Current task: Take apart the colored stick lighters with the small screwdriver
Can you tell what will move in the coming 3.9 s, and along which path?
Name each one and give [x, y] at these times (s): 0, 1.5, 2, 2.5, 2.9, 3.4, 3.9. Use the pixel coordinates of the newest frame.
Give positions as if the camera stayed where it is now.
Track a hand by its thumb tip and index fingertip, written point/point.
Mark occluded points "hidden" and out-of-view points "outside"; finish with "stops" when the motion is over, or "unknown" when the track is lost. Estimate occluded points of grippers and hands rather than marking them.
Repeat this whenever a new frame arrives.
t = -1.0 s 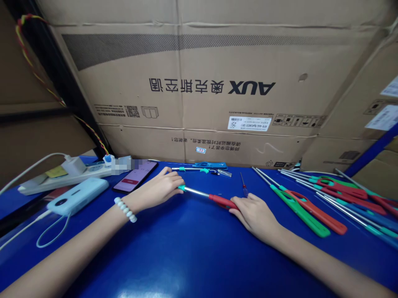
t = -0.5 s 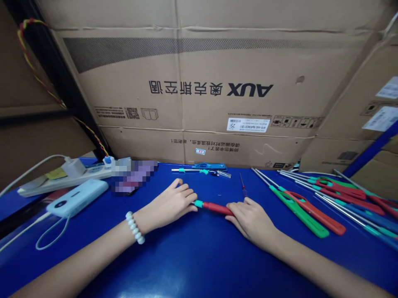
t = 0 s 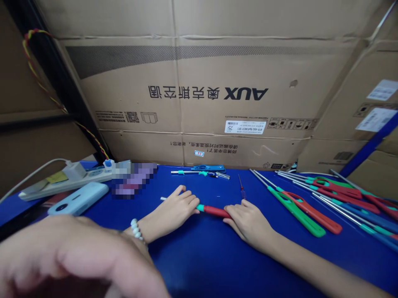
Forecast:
left hand: [202, 207]/[196, 213] [200, 207]/[199, 214] [204, 209]/[197, 211] [202, 214]/[194, 217] stops
right hand: [224, 216]/[226, 216] [224, 217]/[226, 217] [224, 218]/[227, 219] [223, 221]/[225, 220] [224, 220]/[223, 218] [223, 222]/[222, 219] [222, 225]/[223, 225]

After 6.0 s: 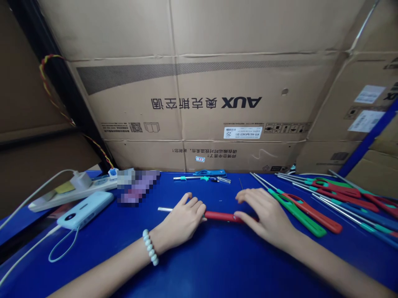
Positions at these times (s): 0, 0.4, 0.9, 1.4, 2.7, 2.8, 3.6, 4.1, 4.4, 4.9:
red stick lighter: [211, 215] [214, 218] [211, 222] [207, 220] [206, 220] [206, 220] [208, 220] [203, 213] stops
left hand: [206, 216]/[203, 217] [206, 218]/[202, 219] [212, 231]/[200, 221] [212, 228]/[197, 216] [215, 228]/[218, 224] [215, 228]/[218, 224] [215, 227]/[219, 224] [208, 215]/[211, 215] stops
right hand: [238, 210]/[240, 207] [290, 168]/[299, 178] unknown

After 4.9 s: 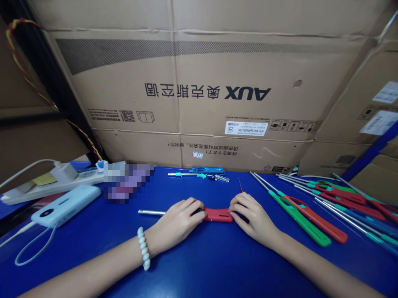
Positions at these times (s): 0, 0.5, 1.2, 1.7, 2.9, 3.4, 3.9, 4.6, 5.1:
small red screwdriver: [241, 190] [241, 190] [241, 190] [241, 190] [248, 194] [250, 195] [247, 198] [229, 199] [235, 197]
left hand: [203, 219]/[206, 218] [204, 218]/[206, 218] [204, 218]/[206, 218] [203, 218]/[206, 218] [203, 218]/[205, 218] [202, 218]/[205, 217] [202, 218]/[205, 218] [204, 221]/[205, 218] [221, 222]/[228, 218]
right hand: [232, 211]/[231, 215] [232, 211]/[229, 214] [229, 212]/[229, 216] [229, 212]/[230, 215] [249, 193]/[244, 191] [250, 194]/[246, 194] [248, 196]/[244, 196] [232, 190]/[224, 187] [237, 190]/[228, 181]

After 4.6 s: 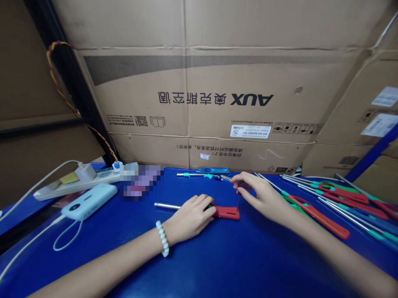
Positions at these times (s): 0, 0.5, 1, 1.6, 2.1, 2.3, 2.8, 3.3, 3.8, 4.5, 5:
left hand: [214, 216]/[214, 213] [229, 217]/[235, 214] stops
right hand: [240, 187]/[232, 185] [244, 187]/[235, 179] [246, 188]/[235, 172] [244, 192]/[233, 183] [246, 190]/[234, 173] [246, 189]/[234, 179] [245, 191]/[233, 181] [244, 192]/[234, 185] [244, 193]/[231, 183] [245, 191]/[231, 181] [243, 193]/[234, 188]

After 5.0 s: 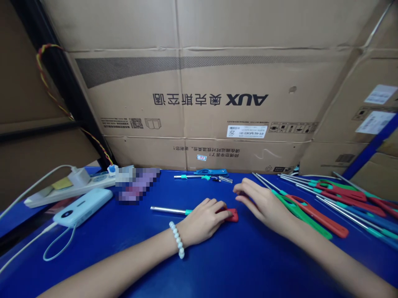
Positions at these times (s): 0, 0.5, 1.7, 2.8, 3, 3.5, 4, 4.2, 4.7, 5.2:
red stick lighter: [203, 214] [204, 213] [204, 213] [202, 210] [202, 211] [224, 219] [263, 211] [278, 207] [286, 208] [286, 205]
small red screwdriver: [239, 196] [239, 196] [240, 197] [243, 188] [241, 187] [224, 221] [251, 207] [263, 198] [272, 197] [253, 201]
left hand: [227, 218]/[234, 216] [227, 219]/[234, 217] [221, 220]/[231, 218] [200, 219]/[210, 204] [197, 219]/[202, 210] [213, 212]/[217, 205] [208, 197]/[211, 196] [207, 196]/[209, 196] [198, 192]/[200, 193] [196, 192]/[199, 190]
right hand: [240, 194]/[231, 190] [241, 194]/[232, 192] [240, 193]/[238, 193] [248, 188]/[248, 187] [244, 189]/[239, 191] [223, 228]/[228, 223] [255, 208]/[259, 211] [265, 200]/[270, 201] [276, 202]/[279, 200] [256, 202]/[260, 206]

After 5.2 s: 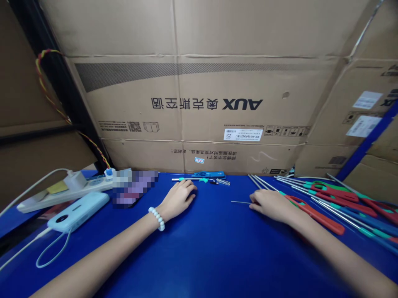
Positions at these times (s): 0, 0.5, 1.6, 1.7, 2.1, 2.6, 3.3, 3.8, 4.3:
small red screwdriver: [249, 203] [248, 200] [243, 197] [244, 197] hidden hidden [250, 198] [250, 198] hidden
blue lighter casing top half: [209, 175] [209, 175] [208, 187] [208, 193] [217, 220] [217, 217] [209, 203] [213, 204] [213, 204]
blue lighter casing bottom half: hidden hidden [209, 189] [210, 196] [219, 226] [218, 221] stops
metal lighter nozzle with wired igniter: [193, 180] [193, 180] [187, 192] [185, 198] [185, 225] [189, 226] stops
clear lighter fuel tank: [223, 182] [223, 182] [225, 194] [228, 199] [230, 202] [235, 207] [237, 224] [237, 219] [238, 203]
left hand: [194, 194]/[197, 193] [199, 189]/[202, 183] [198, 191]/[199, 191] [197, 197]/[198, 198] [202, 226]/[204, 227] [200, 217]/[201, 219] [198, 205]/[200, 202] [214, 191]/[217, 190] [221, 193]/[220, 194]
right hand: [253, 204]/[257, 208] [255, 203]/[251, 200] [247, 196]/[244, 200] [248, 195]/[246, 200] [242, 199]/[227, 198] [237, 205]/[235, 209] [236, 227]/[233, 226] [237, 222]/[234, 220] [234, 204]/[235, 204]

